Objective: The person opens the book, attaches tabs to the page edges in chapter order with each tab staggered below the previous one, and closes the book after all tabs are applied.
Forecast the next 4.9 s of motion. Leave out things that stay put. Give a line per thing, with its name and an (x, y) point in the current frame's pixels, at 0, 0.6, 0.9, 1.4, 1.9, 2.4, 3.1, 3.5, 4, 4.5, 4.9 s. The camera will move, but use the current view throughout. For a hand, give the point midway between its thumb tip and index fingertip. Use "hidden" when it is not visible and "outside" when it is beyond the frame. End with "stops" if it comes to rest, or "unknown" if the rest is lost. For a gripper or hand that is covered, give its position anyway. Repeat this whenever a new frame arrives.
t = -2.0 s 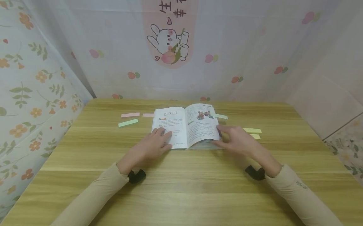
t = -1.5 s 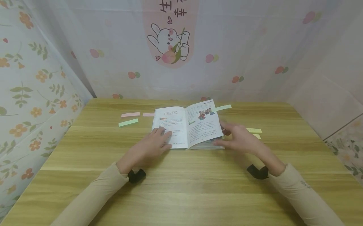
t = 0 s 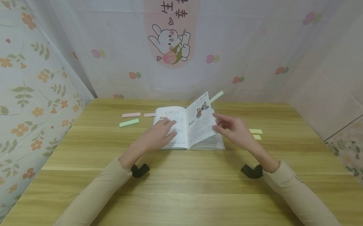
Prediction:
left hand: (178, 128) (186, 122) (190, 121) (195, 117) (197, 113) (199, 113) (193, 114) (190, 114) (187, 113) (178, 114) (173, 116)
right hand: (215, 122) (210, 120) (207, 119) (202, 119) (198, 119) (196, 119) (195, 120) (194, 120) (192, 122) (188, 125) (186, 128)

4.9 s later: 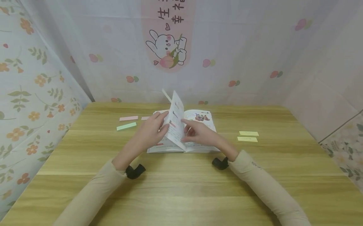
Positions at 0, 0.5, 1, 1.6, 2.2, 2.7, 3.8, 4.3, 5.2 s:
left hand: (170, 119) (163, 123) (159, 128) (156, 138) (155, 143) (155, 144) (168, 135) (170, 136) unknown
right hand: (183, 130) (183, 132) (182, 132) (180, 134) (180, 135) (179, 136) (179, 136) (179, 135) (181, 122)

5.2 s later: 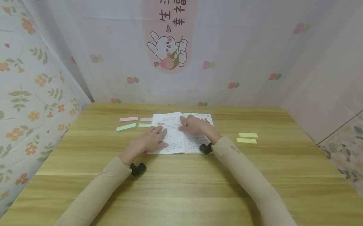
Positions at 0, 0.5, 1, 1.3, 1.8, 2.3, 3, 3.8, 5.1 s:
right hand: (181, 123) (180, 118) (180, 120) (181, 126) (182, 135) (181, 137) (183, 145) (185, 151) (192, 136)

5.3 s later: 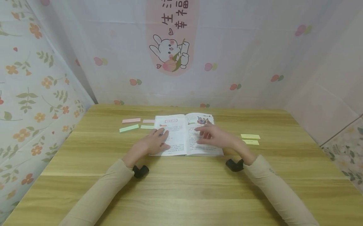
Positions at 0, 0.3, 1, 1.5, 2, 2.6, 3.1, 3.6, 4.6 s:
right hand: (198, 137) (203, 136) (217, 133) (228, 132) (235, 132) (243, 132) (249, 134) (251, 137) (251, 132)

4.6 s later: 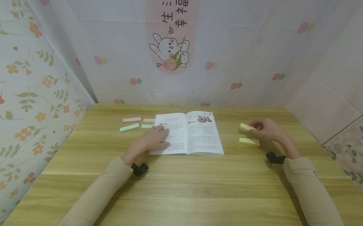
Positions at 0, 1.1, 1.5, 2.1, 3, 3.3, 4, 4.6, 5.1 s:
yellow sticky tab pad: (250, 129) (233, 118) (226, 118) (214, 119) (207, 120) (207, 120) (204, 121) (198, 120) (187, 122)
left hand: (171, 138) (181, 124) (191, 123) (204, 121) (205, 121) (205, 122) (202, 123) (196, 122) (184, 122)
right hand: (252, 130) (237, 120) (230, 120) (218, 122) stops

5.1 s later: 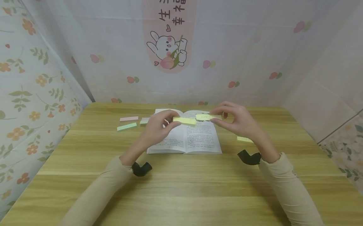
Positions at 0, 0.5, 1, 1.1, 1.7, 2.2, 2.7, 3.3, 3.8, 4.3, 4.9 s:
yellow sticky tab pad: (184, 121) (167, 122) (154, 122) (152, 122) (136, 124) (129, 128) (127, 133) (127, 134) (129, 134) (129, 134) hidden
left hand: (181, 122) (163, 123) (151, 123) (148, 123) (133, 125) (126, 129) (123, 135) (122, 138) (123, 136) (132, 129) (145, 125)

